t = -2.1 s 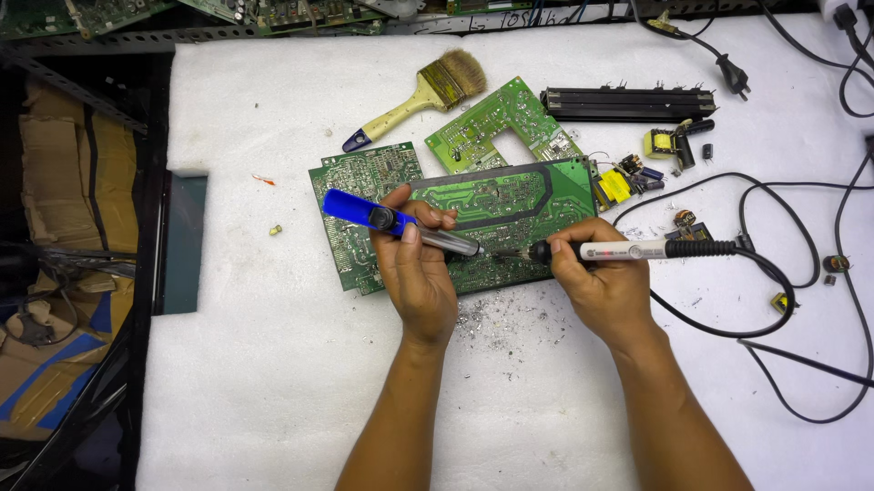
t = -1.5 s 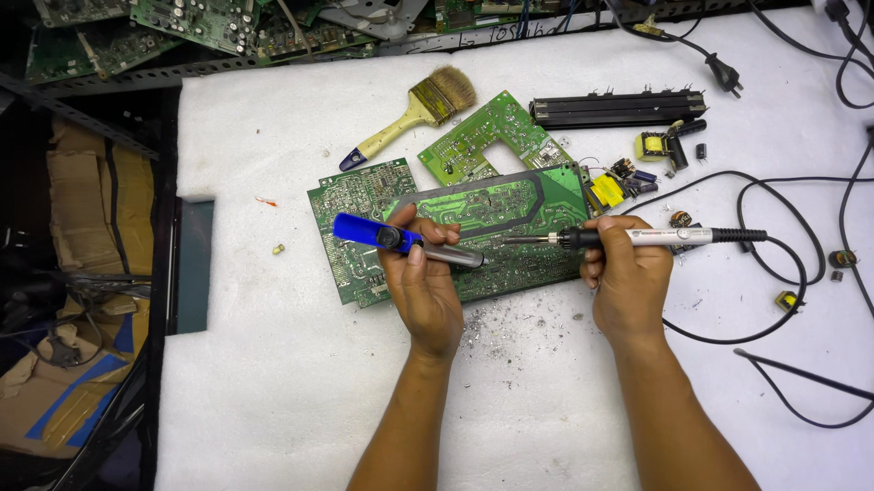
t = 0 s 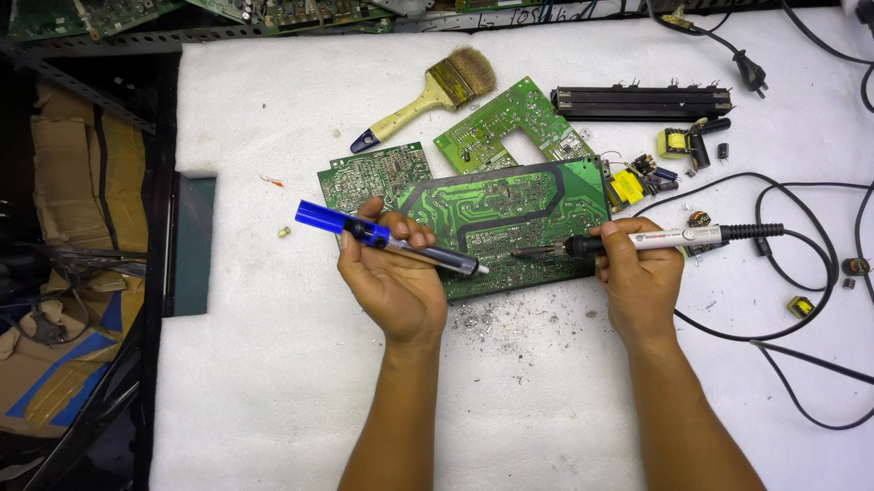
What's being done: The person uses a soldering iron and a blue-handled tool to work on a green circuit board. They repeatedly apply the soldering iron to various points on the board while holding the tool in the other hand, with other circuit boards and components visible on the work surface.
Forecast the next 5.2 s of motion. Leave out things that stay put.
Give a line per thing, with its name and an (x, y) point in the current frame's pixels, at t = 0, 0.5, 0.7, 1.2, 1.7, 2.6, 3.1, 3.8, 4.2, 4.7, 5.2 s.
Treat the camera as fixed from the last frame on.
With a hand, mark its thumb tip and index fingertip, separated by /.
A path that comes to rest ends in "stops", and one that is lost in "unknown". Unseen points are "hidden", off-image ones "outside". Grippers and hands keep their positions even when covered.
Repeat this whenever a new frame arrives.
blue and silver desoldering pump: (388, 240) (411, 236) (419, 235) (427, 234) (446, 237) (335, 260) (317, 241) (371, 233) (370, 242) (378, 245) (380, 243)
white and black soldering iron: (645, 240) (641, 245) (639, 247) (637, 262) (681, 235) (622, 251) (604, 276) (662, 246) (645, 265) (611, 296) (600, 299)
left hand: (345, 236)/(374, 203) (397, 244)/(404, 204) (415, 243)/(412, 202) (430, 245)/(420, 203) (449, 234)/(443, 200) (288, 235)/(288, 193) (312, 233)/(296, 202) (368, 228)/(366, 195) (373, 236)/(358, 204) (386, 236)/(383, 216) (392, 236)/(386, 214)
right hand: (606, 222)/(593, 232) (594, 232)/(587, 239) (591, 234)/(583, 238) (582, 250)/(576, 247) (647, 211)/(630, 218) (578, 247)/(573, 259) (550, 269)/(550, 269) (630, 220)/(620, 232) (614, 242)/(605, 242) (591, 276)/(573, 276) (580, 281)/(564, 279)

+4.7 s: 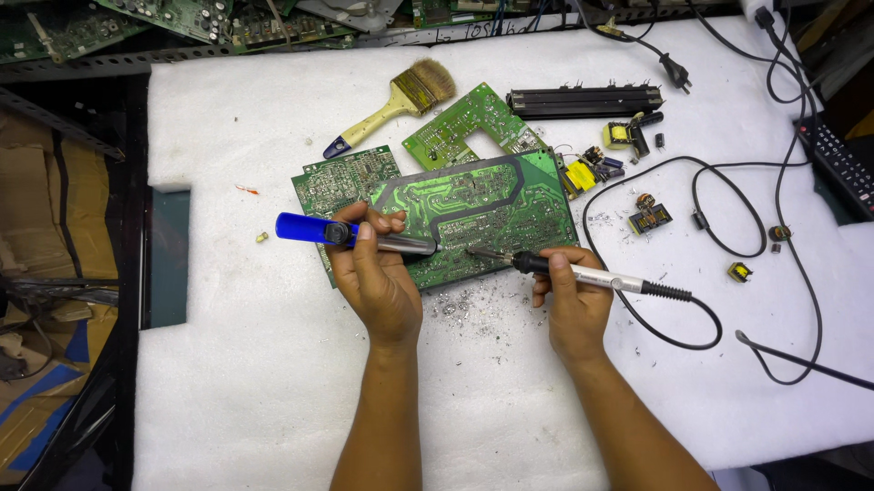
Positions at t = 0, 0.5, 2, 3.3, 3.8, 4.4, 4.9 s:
blue and silver desoldering pump: (358, 236) (359, 234) (382, 229) (351, 245) (367, 272) (362, 272) (303, 255)
white and black soldering iron: (576, 273) (567, 276) (564, 216) (652, 205) (628, 214) (600, 235) (546, 277)
left hand: (365, 227)/(361, 208) (370, 226)/(364, 206) (395, 220)/(390, 201) (319, 217)/(345, 193) (445, 300)/(352, 195) (427, 274)/(347, 198) (266, 256)/(296, 223)
right hand: (556, 256)/(541, 258) (547, 261)/(533, 261) (515, 219)/(510, 225) (677, 199)/(644, 185) (634, 199)/(603, 200) (575, 221)/(561, 221) (509, 269)/(512, 258)

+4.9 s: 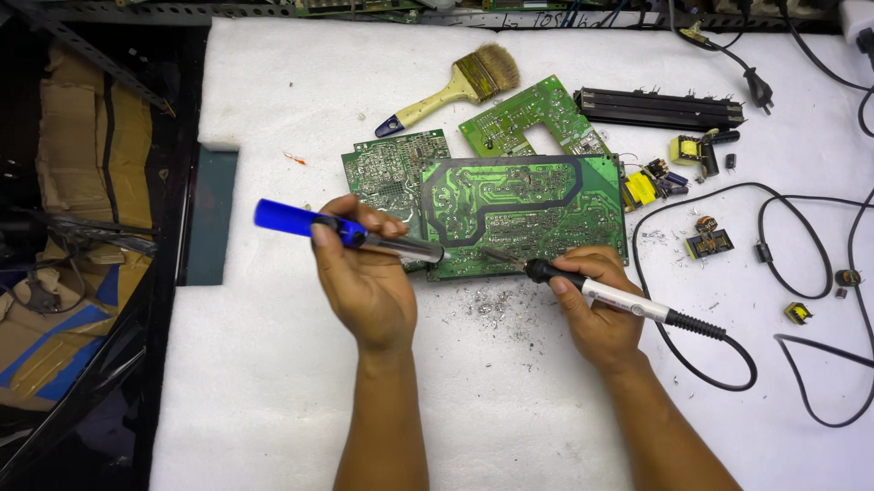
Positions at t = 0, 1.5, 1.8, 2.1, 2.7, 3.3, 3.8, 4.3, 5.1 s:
blue and silver desoldering pump: (352, 235) (374, 227) (376, 227) (377, 226) (379, 227) (389, 225) (330, 247) (358, 250) (364, 247)
white and black soldering iron: (595, 291) (569, 307) (556, 332) (550, 335) (571, 299) (624, 264) (599, 213) (586, 209) (585, 210)
left hand: (316, 231)/(349, 201) (351, 219)/(381, 196) (358, 219)/(383, 196) (362, 217)/(386, 196) (359, 221)/(387, 198) (400, 221)/(395, 185) (296, 230)/(303, 197) (324, 246)/(348, 205) (333, 251)/(367, 209)
right hand: (556, 276)/(560, 266) (524, 296)/(530, 279) (506, 308)/(518, 294) (503, 306)/(517, 298) (535, 288)/(532, 273) (604, 247)/(596, 246) (567, 197)/(563, 211) (549, 195)/(546, 214) (545, 199)/(546, 215)

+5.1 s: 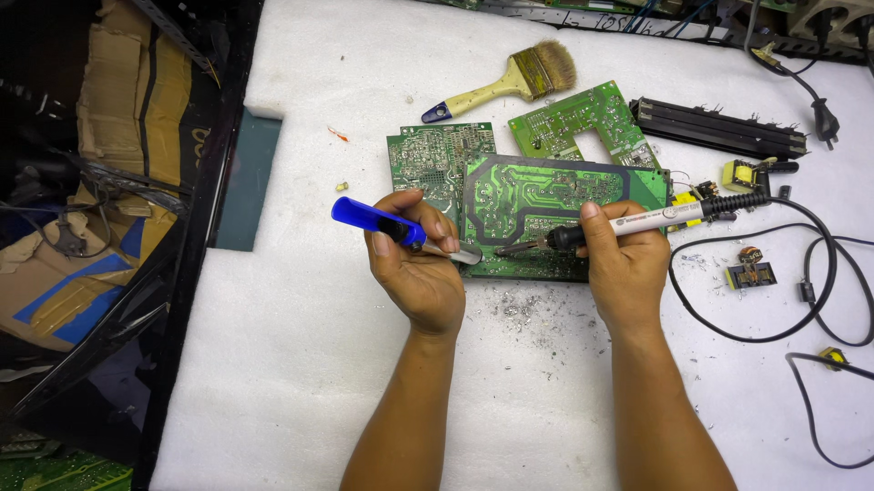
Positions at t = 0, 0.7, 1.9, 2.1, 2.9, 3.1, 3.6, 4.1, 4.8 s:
blue and silver desoldering pump: (408, 233) (408, 231) (407, 227) (418, 226) (364, 206) (361, 244) (345, 229) (368, 225) (367, 221)
white and black soldering iron: (632, 224) (623, 228) (625, 233) (653, 230) (683, 228) (665, 232) (642, 237) (603, 241) (592, 351)
left hand: (377, 232)/(417, 194) (379, 230)/(416, 196) (389, 223)/(404, 193) (408, 222)/(420, 191) (356, 200)/(344, 152) (266, 259)/(382, 261) (313, 213)/(327, 181) (337, 215)/(379, 191) (337, 216)/(385, 192)
right hand: (592, 207)/(590, 223) (575, 222)/(583, 223) (588, 232)/(591, 222) (618, 224)/(617, 217) (657, 214)/(659, 215) (624, 219)/(625, 219) (608, 219)/(602, 223) (563, 233)/(567, 235) (534, 321)/(553, 327)

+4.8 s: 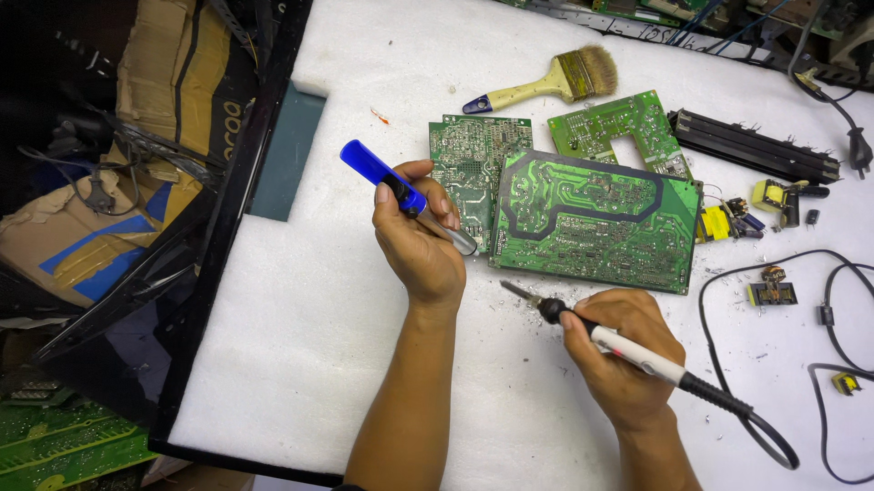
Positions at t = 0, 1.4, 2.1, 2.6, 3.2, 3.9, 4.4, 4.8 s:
blue and silver desoldering pump: (410, 199) (420, 200) (419, 203) (417, 196) (415, 194) (415, 193) (421, 192) (428, 189)
white and black soldering iron: (617, 345) (588, 333) (594, 338) (618, 321) (617, 315) (606, 317) (607, 317) (633, 300)
left hand: (382, 191)/(429, 172) (393, 193)/(438, 175) (393, 195)/(437, 177) (398, 190)/(427, 169) (397, 186)/(423, 168) (400, 185)/(420, 163) (431, 182)/(427, 161) (439, 180)/(437, 160)
right hand: (561, 312)/(580, 319) (550, 291)/(555, 297) (557, 296)/(560, 306) (582, 284)/(581, 291) (578, 281)/(581, 283) (562, 290)/(569, 286) (560, 291)/(565, 285) (600, 278)/(596, 273)

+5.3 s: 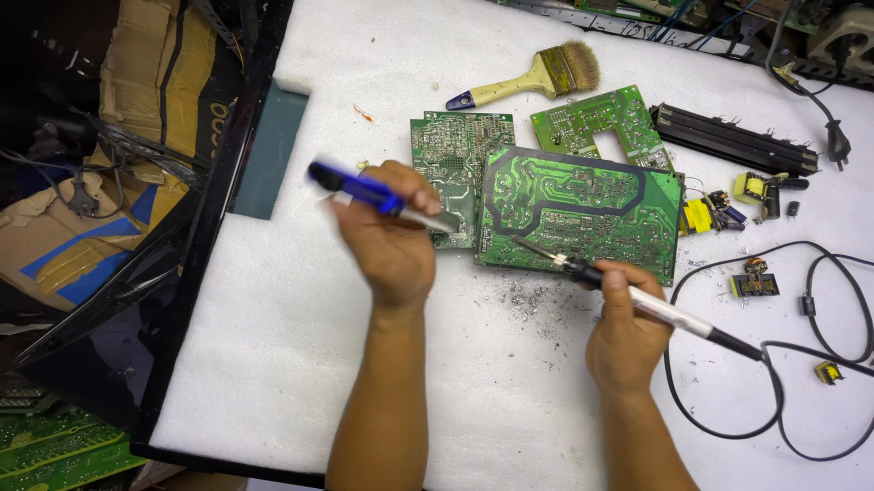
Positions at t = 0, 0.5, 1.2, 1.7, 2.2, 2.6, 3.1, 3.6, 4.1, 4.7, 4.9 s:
blue and silver desoldering pump: (385, 199) (374, 194) (395, 199) (390, 200) (389, 201) (396, 197) (464, 196) (376, 210) (397, 200) stops
white and black soldering iron: (635, 296) (603, 312) (600, 309) (608, 287) (606, 290) (603, 293) (649, 289) (605, 311) (601, 321) (607, 314) (606, 305)
left hand: (332, 198)/(406, 189) (357, 174)/(340, 129) (367, 195)/(387, 155) (364, 197)/(384, 164) (365, 197)/(388, 166) (388, 195)/(390, 162) (486, 206)/(480, 168) (325, 188)/(393, 203) (372, 187)/(377, 154) (374, 190)/(383, 155) (369, 187)/(376, 157)
right hand: (613, 273)/(607, 267) (565, 288)/(575, 279) (564, 286)/(572, 278) (566, 272)/(576, 265) (562, 275)/(573, 265) (563, 279)/(573, 269) (616, 268)/(627, 260) (561, 288)/(574, 278) (559, 296)/(568, 288) (566, 290)/(573, 282) (564, 285)/(574, 276)

